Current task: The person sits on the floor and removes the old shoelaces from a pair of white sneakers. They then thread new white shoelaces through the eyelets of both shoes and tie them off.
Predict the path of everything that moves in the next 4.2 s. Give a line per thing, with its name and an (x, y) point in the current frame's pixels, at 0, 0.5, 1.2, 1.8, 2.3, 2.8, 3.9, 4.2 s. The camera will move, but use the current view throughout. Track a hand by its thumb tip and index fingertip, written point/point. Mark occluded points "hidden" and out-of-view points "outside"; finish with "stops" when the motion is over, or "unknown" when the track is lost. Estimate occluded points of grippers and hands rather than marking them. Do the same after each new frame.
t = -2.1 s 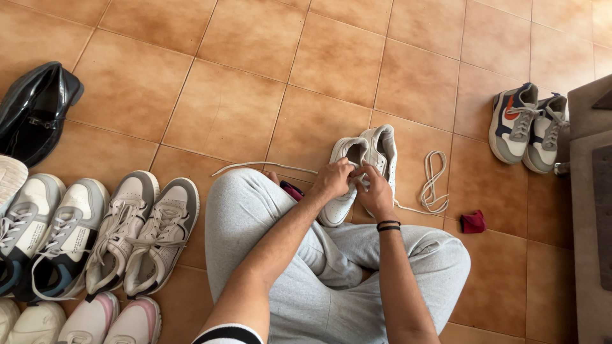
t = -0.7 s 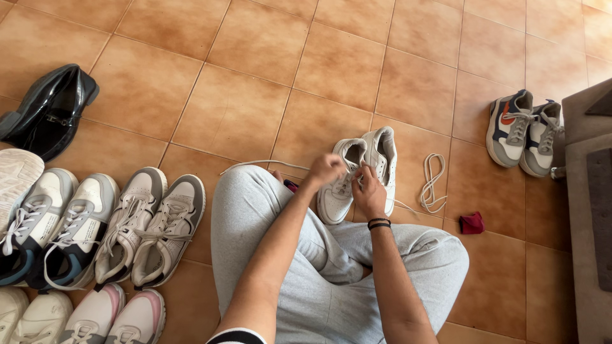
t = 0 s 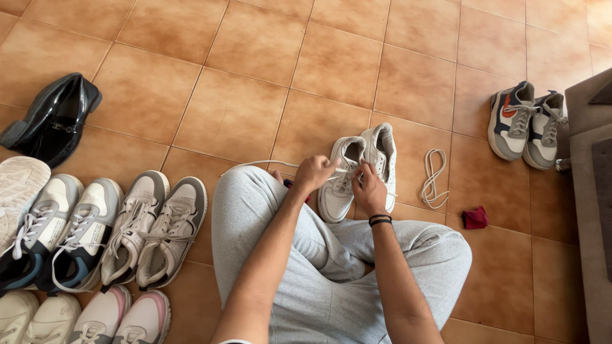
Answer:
white shoelace: (337, 175) (326, 176) (314, 174) (279, 171) (289, 165) (289, 165) (347, 175) (351, 176)
left hand: (333, 160)/(328, 168) (322, 164)/(315, 169) (305, 161)/(302, 168) (168, 143)/(173, 142) (329, 167)/(346, 154) (336, 166)/(344, 163) (336, 168)/(345, 169) (337, 168)/(345, 170)

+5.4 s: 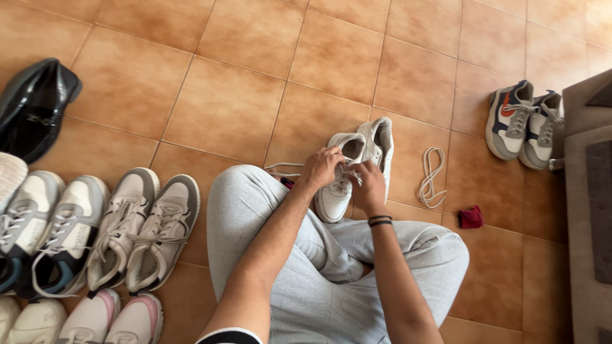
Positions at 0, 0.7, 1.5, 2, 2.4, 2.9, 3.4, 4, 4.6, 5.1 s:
white shoelace: (348, 174) (347, 175) (407, 192) (387, 198) (347, 176) (352, 176) (345, 176) (342, 175) (339, 177) (337, 173)
left hand: (332, 165)/(341, 164) (334, 164)/(342, 165) (336, 168)/(345, 162) (340, 170)/(343, 166) (336, 176)/(340, 169) (335, 180)/(342, 176) (340, 178)/(339, 176) (342, 176)/(339, 173) (342, 172)/(336, 171) (338, 169)/(333, 171)
right hand: (351, 176)/(353, 172) (351, 176)/(356, 172) (502, 208)/(506, 209) (441, 208)/(442, 195) (350, 178)/(351, 160) (362, 177)/(360, 169) (345, 179)/(350, 173) stops

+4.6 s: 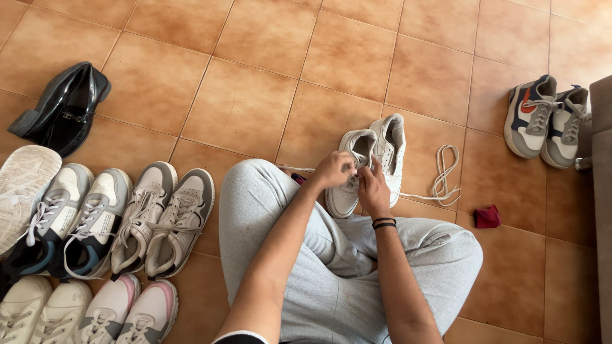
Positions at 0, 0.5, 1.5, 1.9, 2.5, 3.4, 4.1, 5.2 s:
white shoelace: (352, 176) (350, 172) (337, 167) (330, 171) (308, 157) (289, 162) (289, 162) (355, 176)
left hand: (354, 170)/(349, 170) (350, 167)/(346, 170) (329, 153)/(328, 159) (316, 162)/(315, 165) (278, 133)/(281, 135) (281, 138)/(287, 122) (342, 165)/(350, 163) (341, 167)/(348, 168)
right hand: (361, 175)/(361, 172) (361, 175)/(360, 173) (360, 173)/(359, 172) (359, 174)/(358, 173) (361, 174)/(359, 174) (354, 178)/(355, 175) (361, 185)/(361, 179) (376, 181)/(381, 180)

